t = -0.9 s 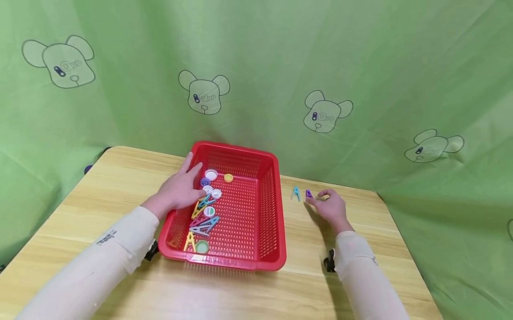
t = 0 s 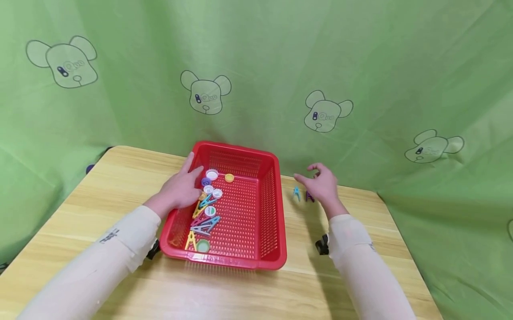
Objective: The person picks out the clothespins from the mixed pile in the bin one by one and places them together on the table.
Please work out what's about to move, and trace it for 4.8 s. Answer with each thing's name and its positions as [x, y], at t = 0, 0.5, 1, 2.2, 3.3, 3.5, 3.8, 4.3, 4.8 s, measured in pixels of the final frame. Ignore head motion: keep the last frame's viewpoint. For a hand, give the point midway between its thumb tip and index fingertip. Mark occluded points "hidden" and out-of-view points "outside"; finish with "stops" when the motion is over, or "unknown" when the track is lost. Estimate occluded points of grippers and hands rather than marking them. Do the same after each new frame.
right hand: [313, 173] [297, 161] [284, 153] [264, 148] [236, 168] [233, 176] [229, 185] [227, 197] [226, 200]

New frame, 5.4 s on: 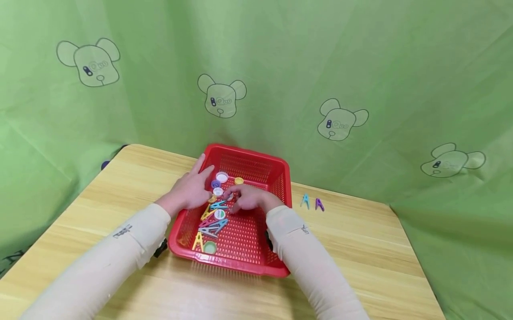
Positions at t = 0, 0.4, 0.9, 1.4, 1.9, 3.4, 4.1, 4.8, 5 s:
light blue clothespin: [220, 205] [223, 205] [222, 206] [223, 206] [223, 206] [223, 201] [228, 193] [233, 184] [236, 182]
right hand: [239, 204] [244, 210] [236, 205] [233, 205] [233, 207] [233, 202] [238, 194] [243, 186] [246, 184]

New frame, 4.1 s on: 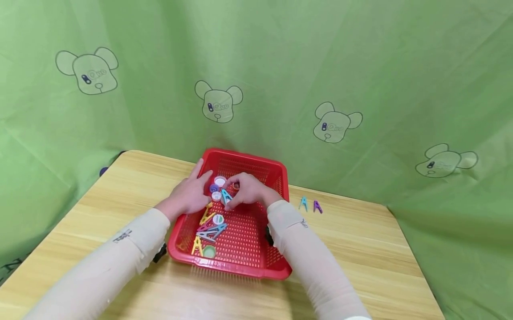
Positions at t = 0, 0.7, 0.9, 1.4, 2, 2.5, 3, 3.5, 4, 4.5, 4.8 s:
light blue clothespin: [226, 196] [231, 188] [234, 185] [240, 179] [254, 175] [274, 174] [289, 176] [301, 179] [309, 185] [317, 188] [320, 189]
right hand: [237, 197] [241, 189] [244, 187] [251, 181] [265, 178] [283, 178] [299, 180] [312, 183] [319, 187] [327, 190] [330, 191]

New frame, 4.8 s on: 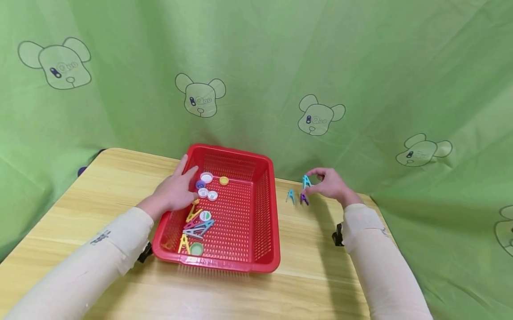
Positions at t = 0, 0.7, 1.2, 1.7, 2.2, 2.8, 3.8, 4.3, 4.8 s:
light blue clothespin: [306, 182] [312, 185] [315, 190] [319, 193] [317, 195] [317, 196] stops
right hand: [316, 184] [321, 188] [324, 191] [327, 195] [325, 197] [324, 197] [324, 198] [327, 193] [324, 185]

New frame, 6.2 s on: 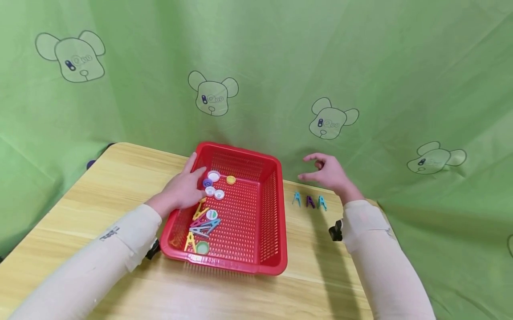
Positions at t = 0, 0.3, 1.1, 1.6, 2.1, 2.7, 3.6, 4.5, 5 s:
right hand: [313, 169] [303, 166] [271, 164] [251, 171] [234, 185] [226, 204] [235, 220] [230, 226] [226, 228]

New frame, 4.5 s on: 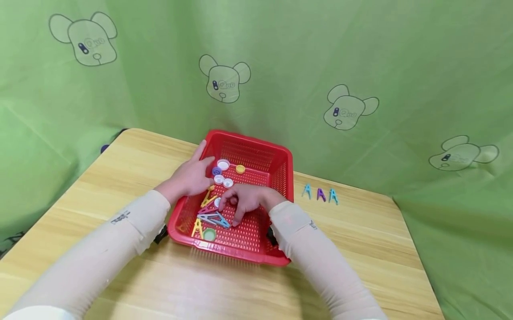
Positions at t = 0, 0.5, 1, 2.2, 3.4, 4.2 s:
light blue clothespin: [220, 220] [221, 220] [223, 221] [223, 214] [239, 190] [270, 188]
right hand: [238, 216] [234, 218] [235, 220] [235, 213] [252, 190] [286, 188]

